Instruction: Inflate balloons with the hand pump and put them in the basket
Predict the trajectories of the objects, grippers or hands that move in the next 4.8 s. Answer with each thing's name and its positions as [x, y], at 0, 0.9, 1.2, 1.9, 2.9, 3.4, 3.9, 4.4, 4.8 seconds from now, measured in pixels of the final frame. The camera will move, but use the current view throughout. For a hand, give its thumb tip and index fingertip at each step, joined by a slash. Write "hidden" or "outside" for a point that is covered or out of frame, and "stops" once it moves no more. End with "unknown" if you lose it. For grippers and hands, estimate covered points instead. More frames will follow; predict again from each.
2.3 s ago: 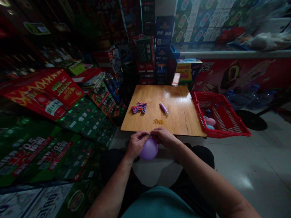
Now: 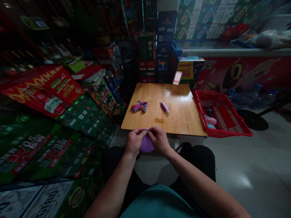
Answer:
inflated light purple balloon: [146, 144] [147, 148] [144, 150] [147, 148] [183, 124] [204, 115] [206, 109] [212, 112] [212, 112]
left hand: [147, 130]/[146, 130] [150, 137]/[149, 136] [149, 136]/[151, 136] [148, 133]/[148, 131] [195, 120]/[193, 113] [218, 112]/[216, 105] [218, 109]/[217, 102] [202, 113]/[202, 108] [166, 108]/[165, 106]
right hand: [149, 132]/[147, 134] [148, 134]/[150, 135] [147, 134]/[146, 136] [147, 135]/[148, 136] [208, 115]/[205, 116] [230, 112]/[230, 113] [226, 111]/[228, 110] unknown

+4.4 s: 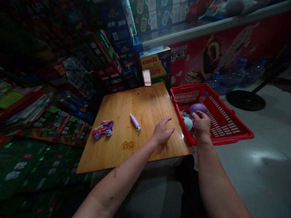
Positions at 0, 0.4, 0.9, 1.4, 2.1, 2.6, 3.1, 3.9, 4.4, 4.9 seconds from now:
purple hand pump: [135, 122] [135, 122] [132, 122] [129, 125] [122, 133] [110, 136] stops
dark purple balloon with white print: hidden [109, 132] [109, 132] [103, 132] [110, 135] [119, 136] [120, 134] [120, 134] [117, 133] [120, 135]
left hand: [174, 128]/[173, 118] [123, 132]/[124, 129] [105, 133]/[103, 133] [94, 132]/[93, 132] [101, 134]/[101, 132] [107, 135]/[108, 134] [108, 137]/[109, 133] [106, 134]/[107, 134] [100, 132]/[101, 134] [104, 134]/[107, 136]

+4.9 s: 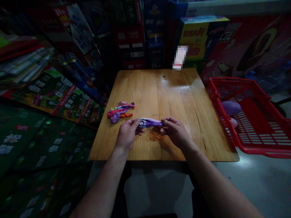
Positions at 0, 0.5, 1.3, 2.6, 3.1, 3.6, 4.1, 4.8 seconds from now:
purple hand pump: [157, 125] [157, 125] [157, 125] [149, 125] [152, 123] [149, 126] stops
dark purple balloon with white print: [149, 123] [149, 123] [137, 118] [137, 120] [126, 119] [127, 121] [127, 122] [129, 123]
left hand: [140, 119]/[140, 122] [140, 120]/[140, 121] [121, 113]/[118, 116] [136, 120]/[137, 119] [131, 119]/[129, 117] [132, 120]/[130, 117] [133, 121]/[132, 118] [136, 122]/[134, 120]
right hand: [164, 122]/[163, 121] [162, 122]/[160, 121] [175, 114]/[176, 115] [149, 128]/[148, 125] [158, 126]/[158, 124] [154, 131]/[154, 127] stops

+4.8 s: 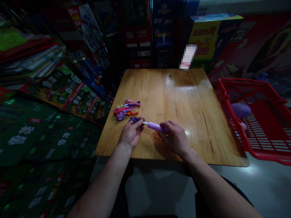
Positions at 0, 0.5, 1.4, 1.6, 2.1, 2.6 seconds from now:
right hand: [160, 132]/[159, 127] [160, 132]/[158, 126] [160, 133]/[158, 127] [160, 132]/[158, 128] [158, 129]/[156, 130] [159, 129]/[155, 136]

